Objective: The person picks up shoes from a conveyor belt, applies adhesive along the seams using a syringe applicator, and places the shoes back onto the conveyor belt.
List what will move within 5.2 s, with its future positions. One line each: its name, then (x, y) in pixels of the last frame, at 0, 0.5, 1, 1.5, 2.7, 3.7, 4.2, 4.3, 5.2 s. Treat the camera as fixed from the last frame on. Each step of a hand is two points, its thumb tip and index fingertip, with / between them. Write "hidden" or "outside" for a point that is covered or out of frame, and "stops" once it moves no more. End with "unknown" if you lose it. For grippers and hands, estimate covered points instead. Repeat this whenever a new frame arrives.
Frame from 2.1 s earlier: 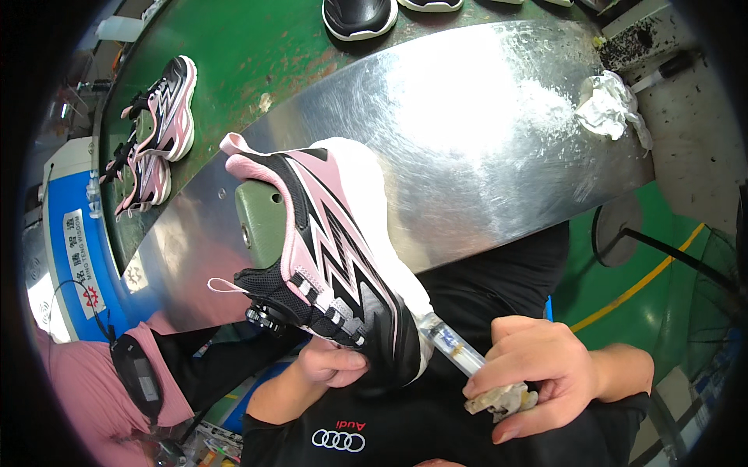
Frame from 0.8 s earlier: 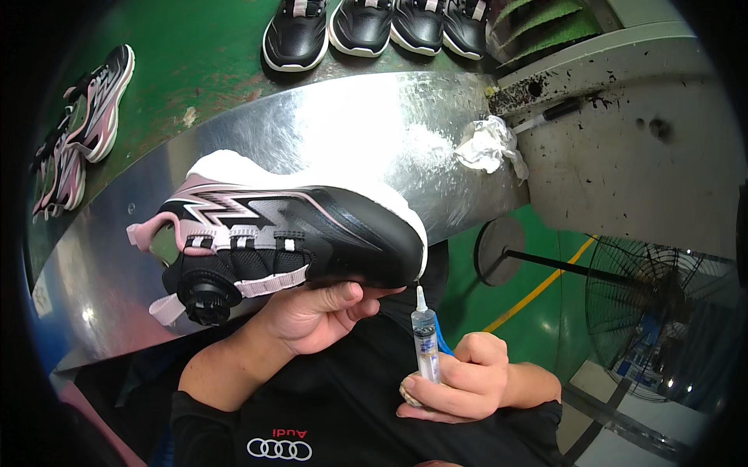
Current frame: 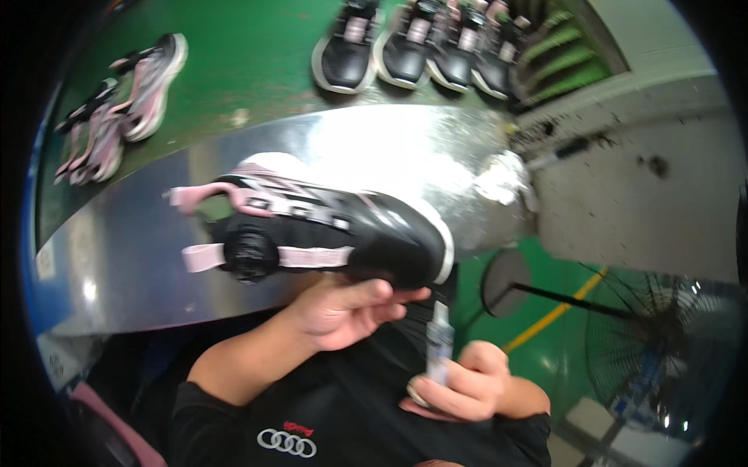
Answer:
syringe applicator: (438, 350) (423, 218) (417, 204) (418, 209) (458, 220) (349, 238) (317, 243) (317, 240) (353, 247)
black and pink sneaker: (318, 228) (257, 256) (318, 43) (327, 45) stops
black and pink sneaker: (152, 86) (152, 86) (152, 86) (163, 78) (208, 176) (188, 244) (156, 251) (154, 249) (209, 194)
left hand: (381, 287)/(407, 264) (220, 337)/(239, 288) (299, 68)/(302, 75) (156, 129)/(139, 113) (236, 122)/(233, 101) (238, 249)/(242, 162) (236, 268)/(237, 177) (234, 262)/(233, 173) (191, 190)/(218, 131)
right hand: (414, 390)/(424, 385) (401, 270)/(415, 234) (392, 259)/(404, 221) (394, 261)/(407, 225) (425, 251)/(442, 215) (561, 324)/(391, 266) (535, 348)/(356, 273) (526, 352)/(356, 274) (430, 339)/(372, 282)

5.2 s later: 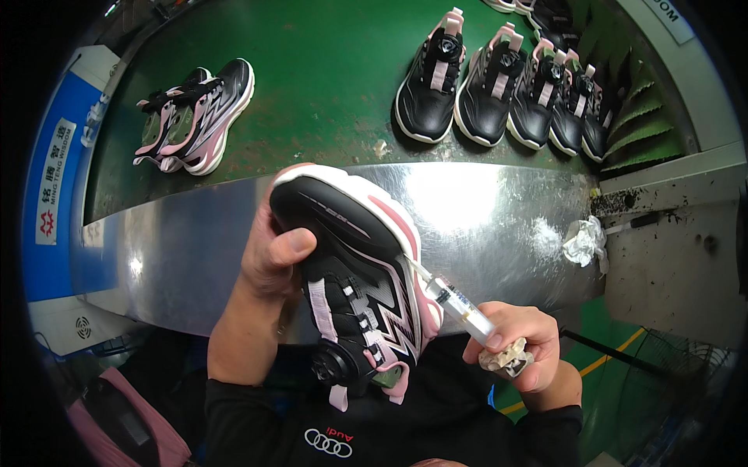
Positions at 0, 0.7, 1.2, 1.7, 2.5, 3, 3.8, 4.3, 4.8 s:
syringe applicator: (470, 316) (463, 361) (462, 365) (452, 356) (432, 358) (442, 377) (522, 411) (512, 403) (500, 396)
black and pink sneaker: (356, 271) (351, 263) (344, 267) (311, 288) (307, 321) (338, 310) (408, 312) (426, 301) (431, 291)
left hand: (308, 243)/(329, 174) (285, 192)/(324, 164) (274, 175)/(315, 166) (236, 210)/(261, 199) (262, 376)/(264, 341) (345, 401)/(355, 351) (442, 368)/(463, 344) (463, 347)/(485, 321) (466, 346)/(493, 323)
right hand: (525, 398)/(482, 348) (508, 425)/(477, 388) (496, 424)/(474, 390) (476, 414)/(465, 380) (444, 415)/(442, 383) (462, 439)/(453, 401) outside/(521, 444) (486, 448)/(499, 430) (477, 421)/(486, 415)

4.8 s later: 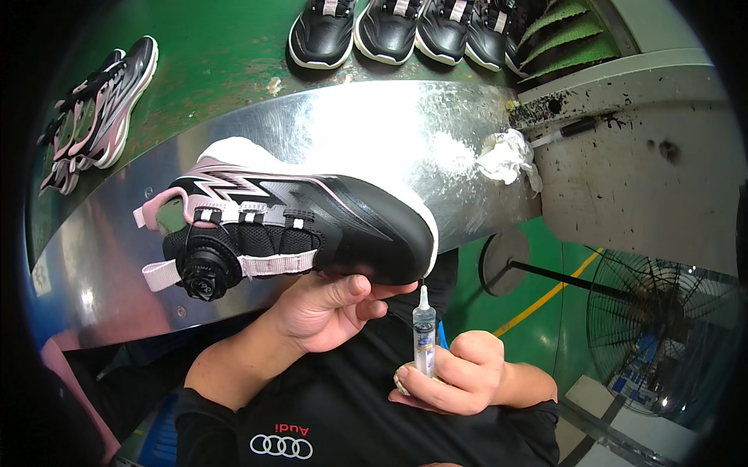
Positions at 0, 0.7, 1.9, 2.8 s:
syringe applicator: (424, 343) (450, 254) (329, 155) (313, 158)
black and pink sneaker: (298, 222) (227, 266) (234, 235) (229, 235)
left hand: (354, 284)/(387, 252) (217, 370)/(235, 309) (150, 179)/(177, 140) (150, 173)/(178, 142)
right hand: (404, 376)/(408, 369) (424, 326)/(438, 280) (316, 233)/(334, 137) (306, 239)/(311, 140)

